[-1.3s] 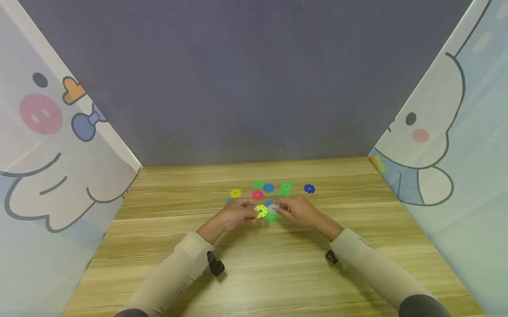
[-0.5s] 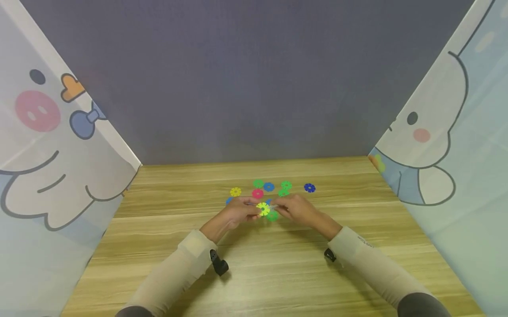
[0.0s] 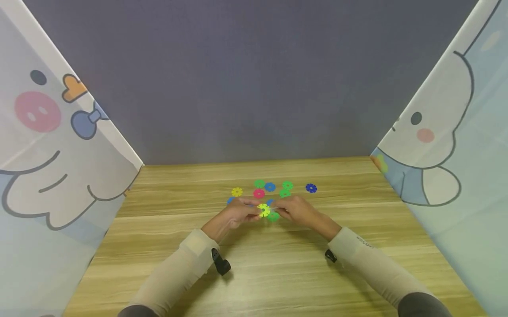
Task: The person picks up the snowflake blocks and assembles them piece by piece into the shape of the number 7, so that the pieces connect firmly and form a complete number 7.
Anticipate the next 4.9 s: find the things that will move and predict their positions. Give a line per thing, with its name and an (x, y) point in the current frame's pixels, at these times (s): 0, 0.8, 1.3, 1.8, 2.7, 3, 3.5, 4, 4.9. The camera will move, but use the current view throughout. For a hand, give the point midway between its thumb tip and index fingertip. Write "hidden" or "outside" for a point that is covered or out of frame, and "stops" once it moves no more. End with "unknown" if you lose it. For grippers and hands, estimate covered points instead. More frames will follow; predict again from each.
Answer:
right hand: (273, 213) (272, 214) (271, 214) (271, 213) (271, 209) (281, 200) (308, 188) (313, 188) (314, 187)

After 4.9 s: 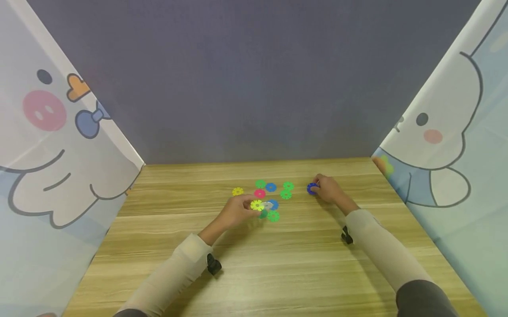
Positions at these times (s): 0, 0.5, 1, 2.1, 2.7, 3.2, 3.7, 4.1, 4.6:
dark blue snowflake block: (313, 188) (303, 192) (290, 198) (279, 203) (282, 199) (280, 199) (280, 202) stops
right hand: (315, 188) (305, 192) (291, 199) (279, 202) (281, 198) (280, 199) stops

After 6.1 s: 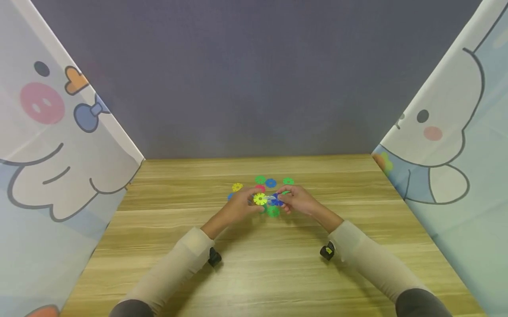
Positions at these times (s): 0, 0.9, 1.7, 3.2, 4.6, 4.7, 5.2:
neon yellow snowflake block: (260, 199) (254, 198) (246, 195) (247, 199) stops
light gray snowflake block: (270, 198) (263, 197) (253, 193) (255, 198) stops
dark blue snowflake block: (276, 200) (271, 199) (262, 193) (262, 197) stops
green snowflake block: (273, 211) (273, 211) (272, 212) (281, 205) (276, 196) (275, 197) (271, 196)
left hand: (263, 202) (260, 202) (252, 197) (250, 202) (257, 203) stops
right hand: (277, 199) (278, 196) (272, 215) (280, 208) (274, 201) stops

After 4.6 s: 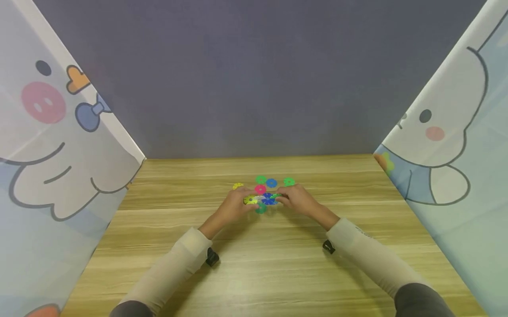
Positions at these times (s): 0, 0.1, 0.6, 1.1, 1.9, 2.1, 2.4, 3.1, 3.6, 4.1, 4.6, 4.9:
light gray snowflake block: (260, 199) (259, 199) (257, 198) (256, 199) (246, 198) stops
dark blue snowflake block: (268, 199) (267, 199) (265, 199) (262, 200) (252, 198) stops
green snowflake block: (277, 196) (276, 197) (272, 196) (270, 198) (261, 199) stops

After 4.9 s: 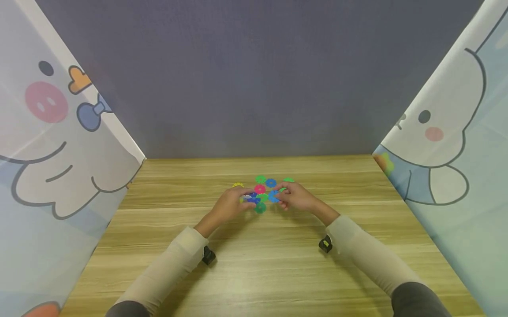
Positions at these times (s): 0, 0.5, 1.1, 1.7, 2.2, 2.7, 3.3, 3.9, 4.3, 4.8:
neon yellow snowflake block: hidden hidden hidden hidden (249, 218) (255, 232) stops
light gray snowflake block: (247, 197) (249, 196) (250, 198) (250, 201) (255, 211) (260, 222) (261, 225) (255, 225) stops
dark blue snowflake block: (254, 198) (255, 198) (257, 199) (257, 200) (262, 207) (263, 215) (262, 218) (257, 217) stops
green snowflake block: (264, 197) (264, 196) (266, 197) (265, 197) (268, 200) (266, 207) (265, 209) (259, 208) stops
light blue snowflake block: (274, 196) (273, 197) (273, 199) (272, 196) (273, 196) (270, 200) (268, 202) (260, 202) stops
left hand: (254, 201) (256, 201) (257, 202) (257, 203) (260, 202) (264, 203) (264, 203) (258, 202) stops
right hand: (274, 195) (274, 196) (274, 197) (273, 193) (273, 193) (268, 197) (267, 196) (284, 191) stops

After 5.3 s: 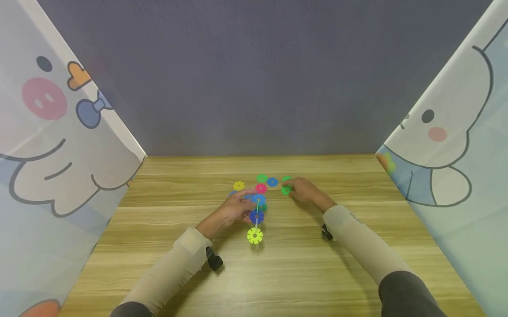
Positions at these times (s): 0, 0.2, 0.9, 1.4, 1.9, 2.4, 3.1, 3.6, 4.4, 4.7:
green snowflake block: (287, 190) (289, 190) (285, 194) (275, 197) (272, 198) (271, 198) (267, 197) stops
right hand: (286, 192) (289, 192) (287, 198) (277, 202) (274, 202) (272, 202) (269, 199) (267, 201) (274, 184) (273, 182)

